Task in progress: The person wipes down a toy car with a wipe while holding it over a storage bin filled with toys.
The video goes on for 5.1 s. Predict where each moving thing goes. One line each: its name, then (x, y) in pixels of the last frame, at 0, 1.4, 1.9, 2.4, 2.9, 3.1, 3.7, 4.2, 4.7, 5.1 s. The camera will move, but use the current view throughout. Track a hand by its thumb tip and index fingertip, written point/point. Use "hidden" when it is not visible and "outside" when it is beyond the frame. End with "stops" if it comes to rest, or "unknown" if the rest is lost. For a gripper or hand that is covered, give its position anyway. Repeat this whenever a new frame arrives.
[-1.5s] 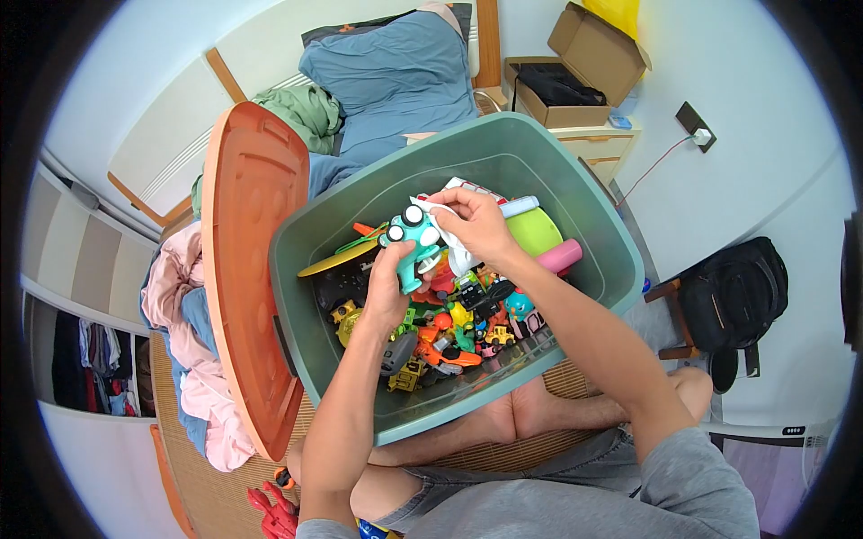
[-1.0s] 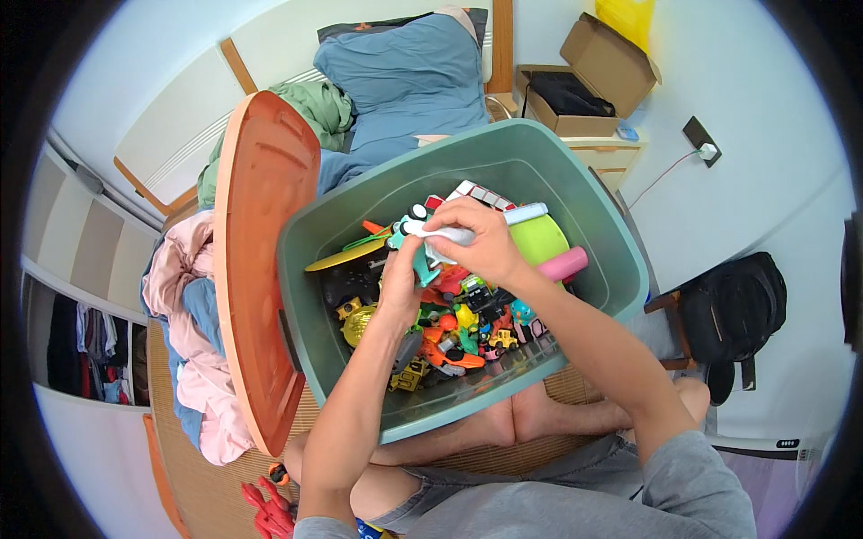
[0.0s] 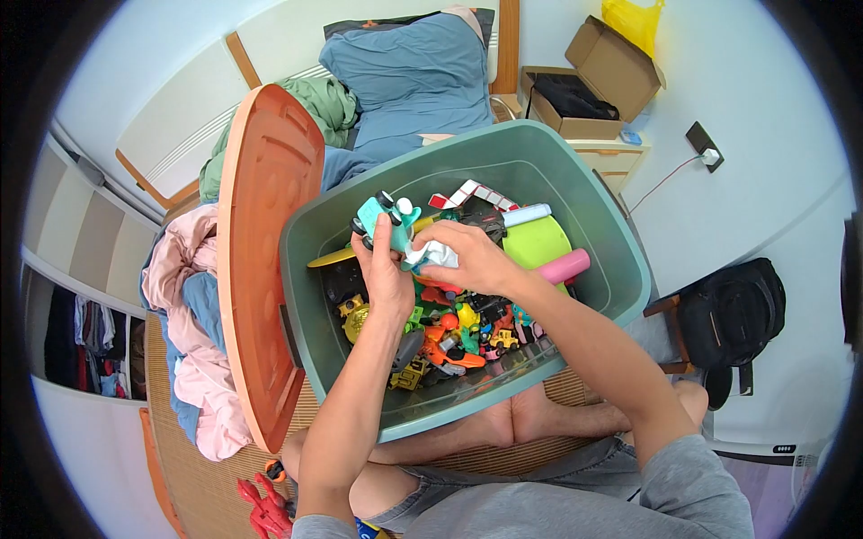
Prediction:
teal toy helicopter car: (386, 224) (426, 238) (415, 237) (410, 230) (403, 226) (412, 235) (436, 246) (468, 278) (456, 277) (459, 279)
white wipe: (434, 255) (471, 233) (472, 226) (446, 238) (423, 256) (440, 239) (470, 243) (491, 265) (481, 270) (484, 274)
left hand: (378, 215)/(372, 213) (389, 215)/(415, 221) (377, 218)/(405, 221) (373, 217)/(408, 210) (365, 220)/(399, 210) (377, 222)/(414, 215) (400, 222)/(434, 218) (458, 237)/(479, 259) (457, 240)/(464, 256) (464, 246)/(470, 259)
right hand: (429, 266)/(423, 248) (455, 201)/(459, 194) (466, 194)/(468, 191) (429, 239)/(432, 224) (422, 265)/(418, 251) (430, 244)/(430, 230) (442, 228)/(445, 213) (487, 263)/(480, 252) (469, 264)/(466, 254) (472, 268)/(471, 257)

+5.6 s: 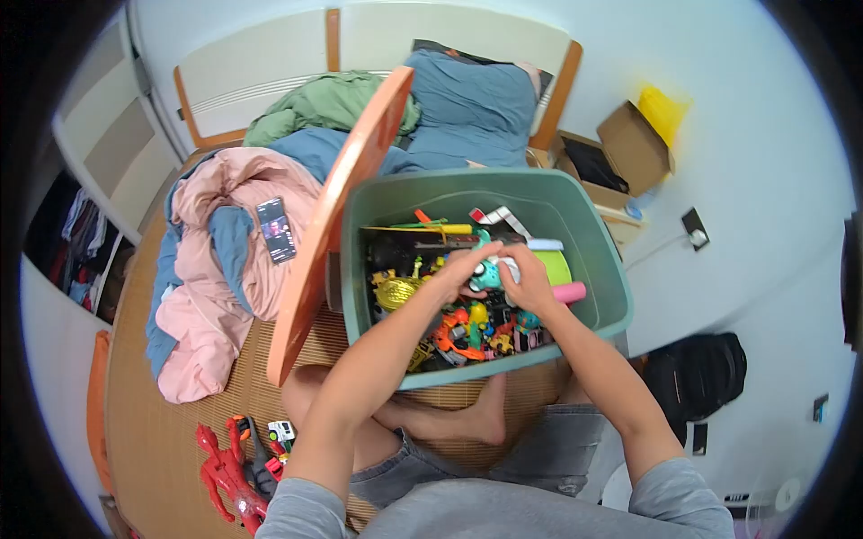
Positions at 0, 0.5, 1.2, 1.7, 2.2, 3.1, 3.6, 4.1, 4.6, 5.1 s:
teal toy helicopter car: (485, 271) (494, 270) (464, 234) (472, 228) (469, 228) stops
white wipe: (508, 269) (519, 265) (492, 225) (503, 221) (502, 227) stops
left hand: (500, 242)/(497, 261) (502, 238)/(505, 257) (463, 200)/(472, 218) (471, 198)/(479, 213) (466, 200)/(471, 214) stops
right hand: (502, 264)/(502, 253) (513, 256)/(513, 248) (482, 224)/(481, 214) (491, 221)/(492, 209) (489, 229)/(489, 220) stops

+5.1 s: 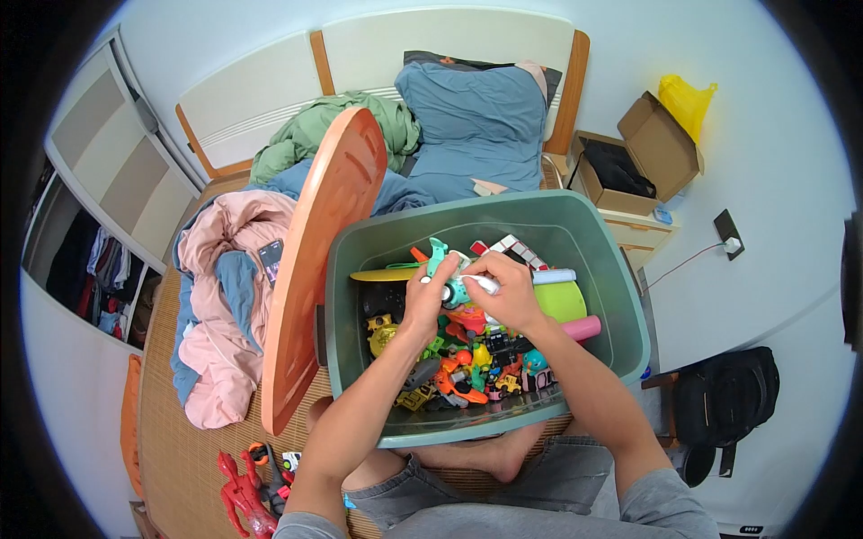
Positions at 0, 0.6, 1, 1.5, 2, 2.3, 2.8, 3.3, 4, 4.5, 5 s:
left hand: (451, 254)/(455, 264) (450, 254)/(453, 265) (449, 252)/(452, 262) (454, 254)/(458, 264) (454, 256)/(459, 264) (455, 254)/(460, 264) (443, 253)/(457, 262) (433, 245)/(457, 256) (462, 263)/(466, 256) (433, 250)/(447, 252) (430, 248)/(448, 250)
right hand: (468, 283)/(472, 275) (465, 286)/(469, 278) (465, 283)/(468, 274) (468, 281)/(471, 272) (469, 282)/(472, 273) (471, 281)/(475, 273) (472, 279)/(474, 270) (469, 276)/(468, 266) (475, 270)/(475, 258) (470, 279)/(468, 266) (471, 284)/(470, 273)

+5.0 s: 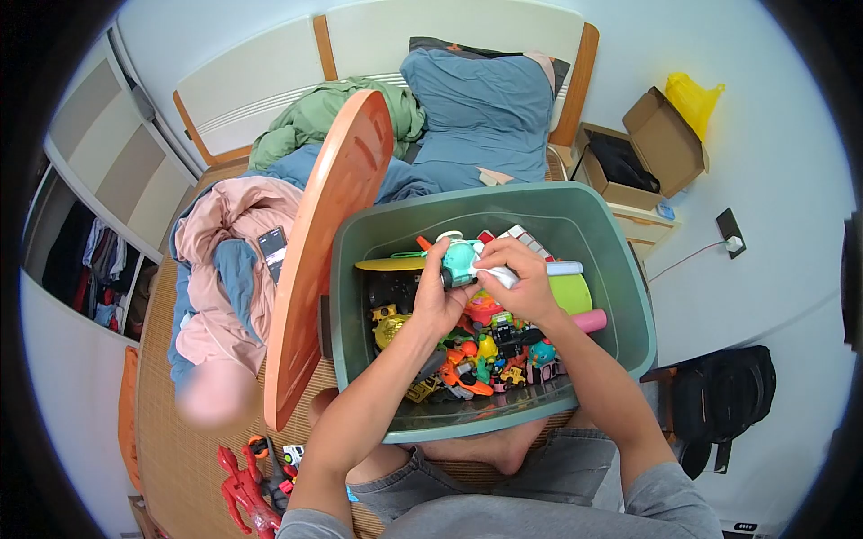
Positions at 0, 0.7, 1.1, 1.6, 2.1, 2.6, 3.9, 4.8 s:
white wipe: (500, 275) (504, 271) (506, 265) (494, 273) (494, 275) (499, 268) (496, 296) (484, 291)

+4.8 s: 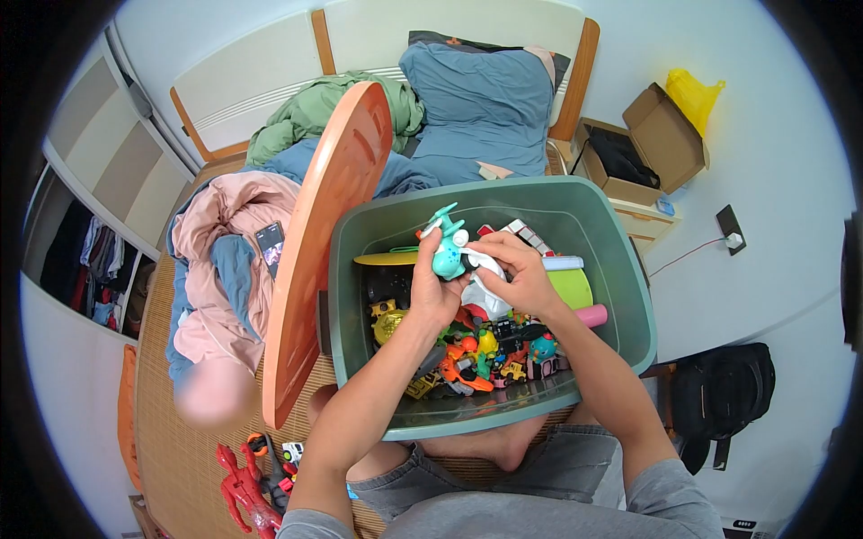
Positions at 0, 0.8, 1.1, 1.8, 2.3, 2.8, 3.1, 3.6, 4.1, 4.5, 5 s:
teal toy helicopter car: (449, 248) (463, 246) (473, 249) (463, 245) (462, 242) (482, 242) (492, 237) (493, 244) (499, 257) (492, 251) (478, 255)
white wipe: (485, 286) (493, 274) (498, 269) (494, 275) (499, 275) (509, 266) (512, 263) (521, 257) (523, 263) (515, 259) (499, 244)
left hand: (432, 229)/(451, 230) (449, 230)/(461, 229) (471, 242)/(469, 238) (466, 240)/(463, 233) (461, 236)/(463, 233) (469, 235)/(489, 247) (483, 243)/(503, 267) (499, 260)/(478, 286) (512, 296)/(485, 232) (513, 283)/(477, 226) (499, 266)/(468, 241)
right hand: (481, 274)/(472, 250) (490, 254)/(485, 229) (499, 240)/(494, 218) (493, 252)/(489, 230) (494, 253)/(490, 235) (503, 239)/(496, 229) (513, 226)/(503, 219) (509, 232)/(506, 222) (514, 229)/(506, 225) (523, 223)/(507, 221) (499, 250)/(496, 231)

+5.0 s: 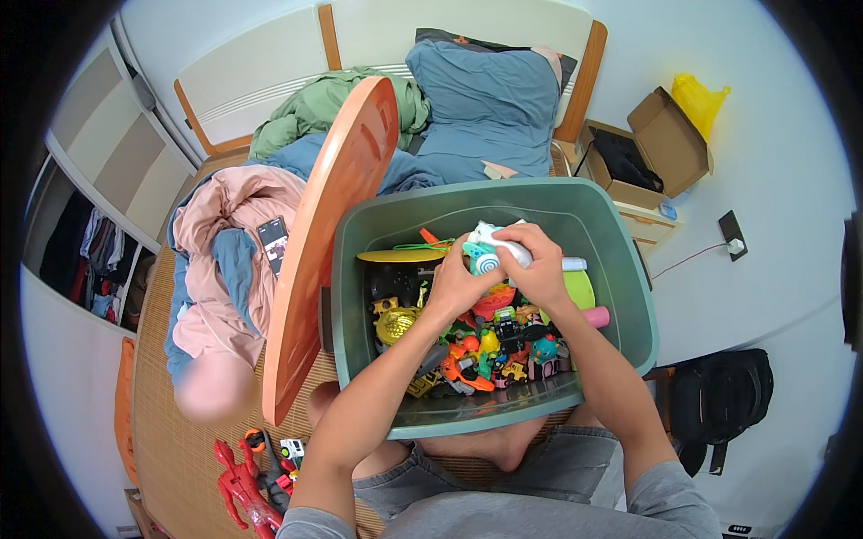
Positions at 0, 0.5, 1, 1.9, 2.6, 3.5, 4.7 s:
white wipe: (504, 244) (502, 258) (506, 248) (506, 257) stops
left hand: (504, 266)/(473, 240) (498, 275)/(464, 232) (499, 276)/(451, 232) (503, 278)/(464, 233) stops
right hand: (505, 250)/(502, 230) (493, 259)/(488, 248) (504, 249)/(500, 237) (495, 257)/(493, 247) (497, 249)/(500, 241) (494, 259)/(497, 252) (493, 260)/(496, 254)

